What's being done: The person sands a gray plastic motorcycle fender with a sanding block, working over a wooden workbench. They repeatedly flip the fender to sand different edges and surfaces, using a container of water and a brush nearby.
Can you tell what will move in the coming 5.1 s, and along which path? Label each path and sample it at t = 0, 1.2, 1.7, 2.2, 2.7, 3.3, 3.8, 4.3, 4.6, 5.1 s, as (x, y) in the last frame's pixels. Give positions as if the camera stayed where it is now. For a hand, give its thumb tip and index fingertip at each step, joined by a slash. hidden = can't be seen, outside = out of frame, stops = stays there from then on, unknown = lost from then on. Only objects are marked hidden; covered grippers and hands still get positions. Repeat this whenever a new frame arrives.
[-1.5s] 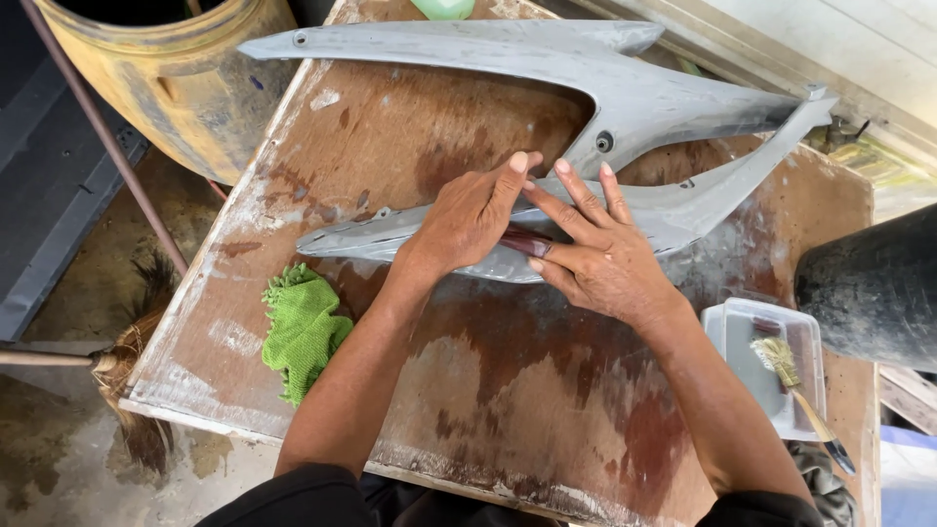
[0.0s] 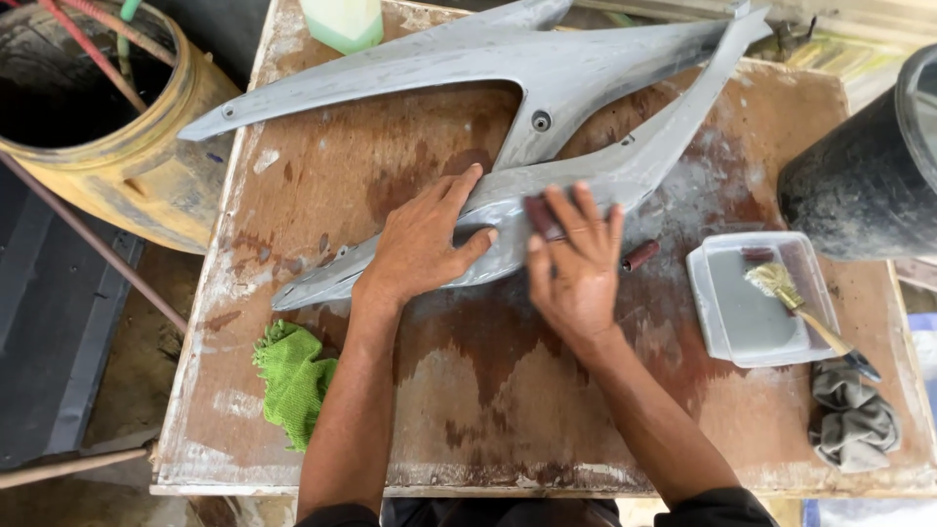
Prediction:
maroon sanding block: (543, 217) (555, 219) (507, 253) (561, 230) (536, 257) (535, 254) (548, 225) (599, 193) (592, 192) (646, 173)
left hand: (488, 238)/(474, 172) (480, 200)/(478, 171) (465, 190)/(475, 168) (468, 190)/(474, 169) (483, 206)/(474, 174) (484, 207)/(473, 174) (484, 197)/(479, 171) (498, 221)/(471, 166) (504, 221)/(491, 171) (516, 207)/(507, 170)
right hand: (537, 231)/(529, 210) (544, 235)/(541, 233) (500, 265)/(495, 243) (554, 244)/(552, 221) (525, 271)/(522, 246) (526, 267)/(522, 239) (539, 241)/(537, 242) (591, 210)/(591, 187) (583, 205)/(579, 207) (637, 187)/(624, 187)

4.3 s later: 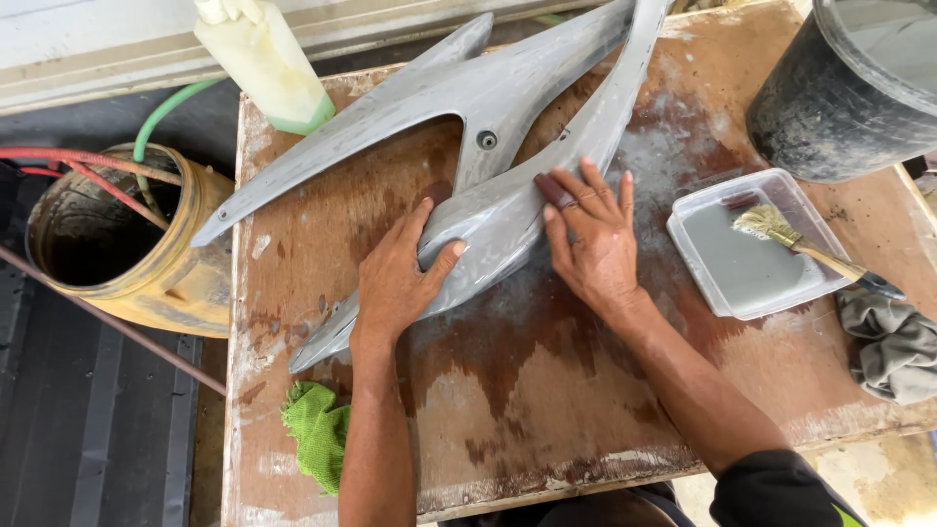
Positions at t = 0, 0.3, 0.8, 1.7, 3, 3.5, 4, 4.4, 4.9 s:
long curved gray fender panel: (490, 225) (492, 225) (494, 227) (484, 236) (468, 230) (467, 234) (464, 234) (468, 233) (478, 243)
maroon sanding block: (552, 190) (548, 190) (590, 157) hidden (448, 276) (469, 257) (495, 228) (507, 217) (514, 224)
left hand: (459, 246)/(428, 203) (466, 244)/(443, 203) (473, 229)/(458, 197) (748, 286)/(722, 269) (395, 220)/(399, 232) (386, 224)/(396, 248) (380, 223)/(392, 246) (412, 229)/(399, 234) (433, 245)/(411, 231)
right hand: (549, 208)/(543, 187) (541, 205)/(542, 207) (585, 173)/(575, 176) (758, 302)/(745, 284) (448, 295)/(439, 273) (466, 279)/(458, 251) (488, 254)/(485, 220) (500, 242)/(496, 207) (505, 249)/(505, 220)

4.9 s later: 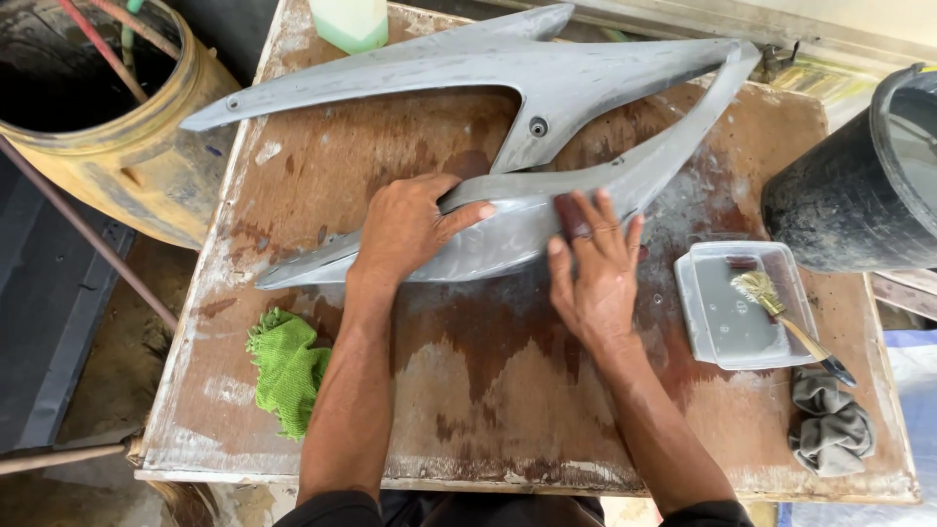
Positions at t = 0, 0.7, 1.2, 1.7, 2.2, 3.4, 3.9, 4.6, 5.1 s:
long curved gray fender panel: (505, 224) (514, 230) (508, 227) (522, 225) (522, 221) (526, 228) (519, 228) (521, 226) (496, 235)
maroon sanding block: (571, 215) (637, 190) (618, 195) (615, 197) (649, 182) (640, 191) (610, 204) (595, 220) (608, 211)
left hand: (491, 210)/(460, 189) (484, 208)/(457, 193) (538, 224)/(524, 188) (562, 253)/(548, 184) (562, 260)/(547, 185) (553, 268)/(545, 191) (544, 274)/(544, 189) (562, 260)/(548, 187) (508, 214)/(469, 181)
right hand: (556, 238)/(560, 209) (639, 205)/(619, 186) (617, 207)/(597, 202) (619, 208)/(597, 211) (648, 200)/(632, 181) (648, 204)/(618, 196) (623, 225)/(594, 207) (594, 236)/(578, 224) (610, 228)/(591, 210)

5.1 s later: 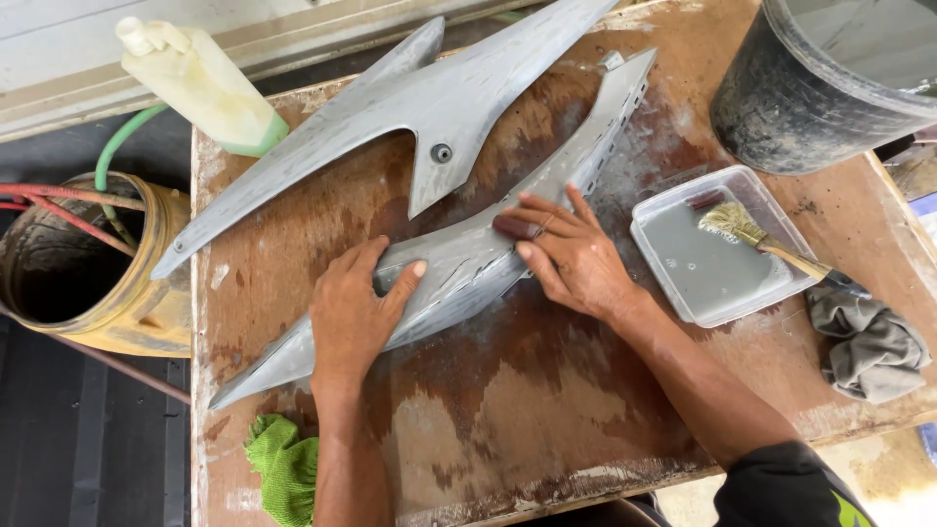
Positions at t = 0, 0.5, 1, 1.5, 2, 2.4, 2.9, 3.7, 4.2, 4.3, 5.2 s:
long curved gray fender panel: (451, 271) (441, 279) (438, 282) (440, 280) (434, 283) (422, 292) (424, 305) (414, 313) (415, 312) (418, 313) (426, 313)
maroon sanding block: (515, 227) (551, 197) (529, 247) (527, 253) (514, 272) (509, 282) (552, 229) (527, 248) (530, 240) (518, 258) (557, 215)
left hand: (421, 268)/(385, 245) (431, 271)/(383, 245) (440, 273)/(392, 246) (431, 270)/(383, 247) (433, 277)/(383, 247) (436, 294)/(383, 255) (419, 327)/(390, 270) (424, 330)/(399, 274) (429, 334)/(401, 270) (428, 334)/(403, 273) (434, 332)/(414, 274)
right hand: (521, 245)/(502, 230) (550, 217)/(535, 199) (527, 268)/(510, 242) (527, 274)/(513, 247) (513, 292)/(498, 265) (507, 303)/(492, 273) (547, 247)/(537, 219) (527, 269)/(513, 241) (530, 259)/(516, 232) (518, 279)/(501, 251) (552, 231)/(541, 211)

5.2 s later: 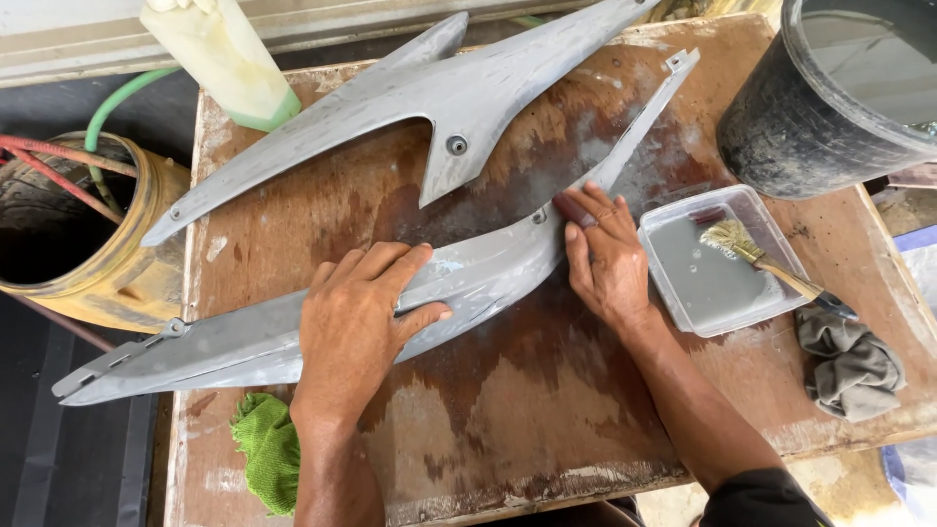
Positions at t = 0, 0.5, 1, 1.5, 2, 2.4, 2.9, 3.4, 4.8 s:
long curved gray fender panel: (439, 293) (441, 293) (441, 290) (421, 300) (420, 291) (415, 271) (432, 267) (435, 265) (445, 261)
maroon sanding block: (572, 209) (572, 205) (571, 206) (582, 198) (536, 240) (532, 227) (522, 227) (541, 179) (553, 176)
left hand: (446, 313)/(431, 253) (446, 312)/(431, 253) (445, 314)/(432, 253) (419, 321)/(396, 261) (415, 307)/(391, 252) (391, 281)/(371, 239) (379, 262)/(363, 244) (390, 255)/(376, 232) (490, 298)/(462, 221)
right hand: (567, 225)/(557, 204) (570, 222)/(558, 200) (567, 224)/(556, 201) (580, 215)/(569, 193) (534, 257)/(521, 235) (528, 245)/(517, 221) (522, 244)/(506, 222) (538, 192)/(529, 195) (553, 189)/(544, 190)

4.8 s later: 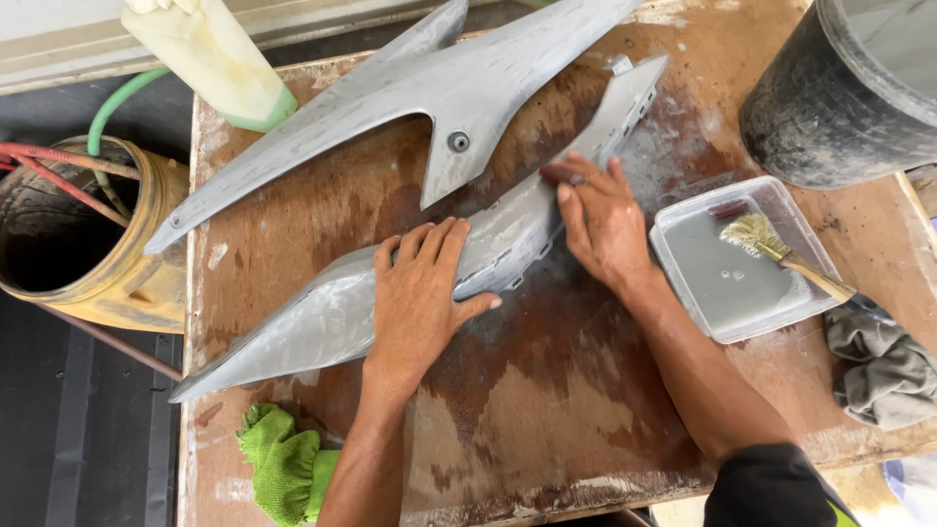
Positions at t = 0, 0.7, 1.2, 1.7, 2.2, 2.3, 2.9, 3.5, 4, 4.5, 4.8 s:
long curved gray fender panel: (447, 269) (442, 284) (441, 283) (437, 281) (437, 281) (437, 280) (435, 281) stops
maroon sanding block: (559, 174) (583, 165) (585, 162) (568, 185) (555, 200) (555, 205) (533, 224) (514, 239) (515, 229) (525, 221) (546, 201)
right hand: (560, 188)/(550, 188) (583, 179)/(572, 168) (584, 170)/(570, 172) (569, 197)/(555, 195) (559, 215)/(541, 207) (559, 221)/(539, 210) (538, 241)/(521, 231) (514, 253)/(499, 240) (519, 244)/(501, 228) (527, 238)/(509, 221) (545, 218)/(534, 208)

